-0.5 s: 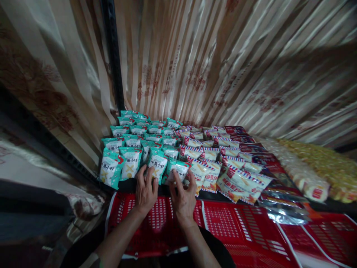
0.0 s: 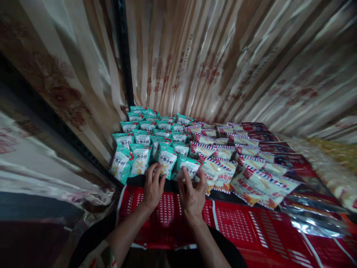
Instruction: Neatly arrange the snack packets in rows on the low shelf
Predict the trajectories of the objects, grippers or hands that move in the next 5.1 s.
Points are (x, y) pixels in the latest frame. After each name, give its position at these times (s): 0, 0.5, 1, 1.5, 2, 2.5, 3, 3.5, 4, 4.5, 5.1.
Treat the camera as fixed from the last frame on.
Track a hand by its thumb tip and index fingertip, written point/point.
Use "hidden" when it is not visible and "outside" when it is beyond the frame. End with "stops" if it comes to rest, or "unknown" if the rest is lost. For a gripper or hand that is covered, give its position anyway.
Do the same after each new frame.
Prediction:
left hand: (164, 176)/(162, 166) (149, 179)/(153, 169) (134, 177)/(125, 165) (130, 175)/(125, 162) (136, 170)/(129, 161) (136, 175)/(131, 164) (152, 185)/(156, 174) (186, 206)/(194, 193) (202, 195)/(210, 184) (207, 192)/(212, 180) (238, 219)/(251, 211)
right hand: (181, 180)/(183, 169) (171, 179)/(184, 167) (170, 176)/(179, 165) (172, 177)/(179, 165) (171, 177)/(179, 165) (169, 176)/(178, 164) (181, 187)/(184, 174) (210, 194)/(212, 180) (227, 203)/(230, 187) (233, 207)/(229, 187) (268, 220)/(276, 204)

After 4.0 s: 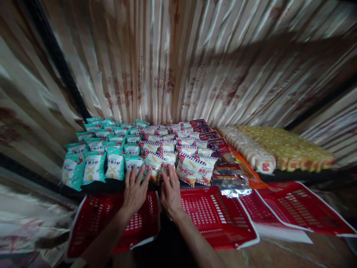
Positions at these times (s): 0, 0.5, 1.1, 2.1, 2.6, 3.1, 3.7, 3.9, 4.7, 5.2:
silver and red foil packet: (233, 185) (233, 185) (233, 185) (233, 185) (233, 185) (227, 186) (222, 185) (222, 186) (220, 185) (220, 182)
left hand: (148, 183)/(152, 171) (153, 180)/(154, 168) (177, 196)/(184, 187) (189, 177)/(196, 164) (196, 182)/(207, 172) (208, 178)/(212, 167) (209, 180)/(210, 166) (210, 179)/(211, 166) (209, 179)/(212, 166) (212, 179)/(215, 180)
right hand: (166, 185)/(162, 169) (171, 187)/(165, 171) (193, 190)/(192, 174) (210, 178)/(206, 164) (214, 179)/(212, 164) (223, 167)/(219, 157) (229, 165)/(219, 157) (220, 164)/(218, 158) (221, 169)/(218, 158) (219, 169)/(216, 158)

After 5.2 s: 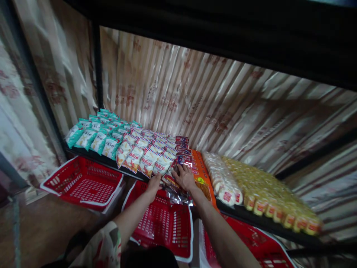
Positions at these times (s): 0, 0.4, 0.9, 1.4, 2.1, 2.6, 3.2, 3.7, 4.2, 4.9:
silver and red foil packet: (176, 190) (180, 193) (184, 194) (184, 192) (187, 190) (188, 193) (189, 190) (190, 191) (189, 190) (188, 188)
left hand: (160, 173)/(165, 178) (170, 179)/(170, 182) (176, 183)/(176, 184) (176, 176)/(174, 170) (180, 180)/(177, 171) (181, 180)/(177, 172) (179, 182)/(176, 172) stops
right hand: (173, 172)/(177, 165) (175, 172)/(179, 166) (177, 174)/(180, 167) (179, 172)/(181, 167) (181, 155)/(181, 149) (181, 154)/(181, 151) (179, 147)/(177, 143) stops

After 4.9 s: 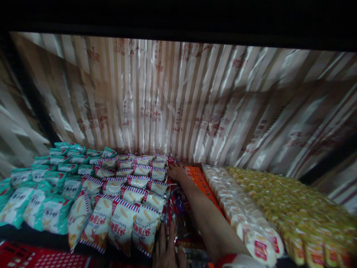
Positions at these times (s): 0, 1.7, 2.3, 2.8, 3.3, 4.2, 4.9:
silver and red foil packet: (192, 256) outside outside outside outside (190, 265) (190, 258)
left hand: (175, 247)/(170, 224) (170, 234)/(164, 219) (169, 239)/(161, 221) (174, 237)/(163, 222) (174, 237)/(162, 220) (176, 239)/(167, 223) (174, 237)/(165, 222)
right hand: (168, 168)/(168, 166) (204, 234)/(193, 215) (213, 233)/(200, 214) (188, 190)/(187, 182) (180, 184)/(182, 173) (171, 175)/(170, 170) (169, 168)/(169, 165)

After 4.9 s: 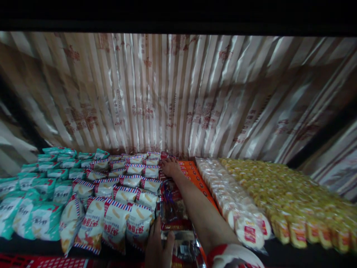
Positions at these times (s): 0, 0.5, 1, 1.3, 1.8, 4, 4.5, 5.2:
silver and red foil packet: (183, 249) (182, 248) (185, 258) (182, 262) outside (169, 267) outside outside
left hand: (167, 232)/(159, 218) (168, 232)/(159, 217) (165, 235)/(156, 221) (164, 236)/(153, 220) unknown
right hand: (162, 165)/(162, 161) (160, 164)/(162, 161) (176, 162)/(173, 163) (206, 209)/(196, 202) (191, 253)/(188, 227) (166, 225)/(165, 203) stops

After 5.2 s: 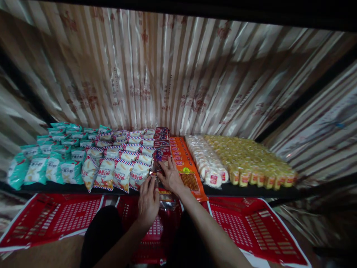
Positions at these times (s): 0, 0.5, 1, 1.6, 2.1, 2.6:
left hand: (155, 188)/(154, 177) (164, 198)/(161, 184) (166, 200)/(162, 185) (163, 210)/(159, 194) (160, 219)/(156, 202) (158, 225)/(152, 208)
right hand: (159, 174)/(160, 162) (170, 172)/(172, 164) (178, 180)/(178, 174) (178, 190)/(179, 182) (179, 193)/(178, 185) (210, 179)/(225, 176)

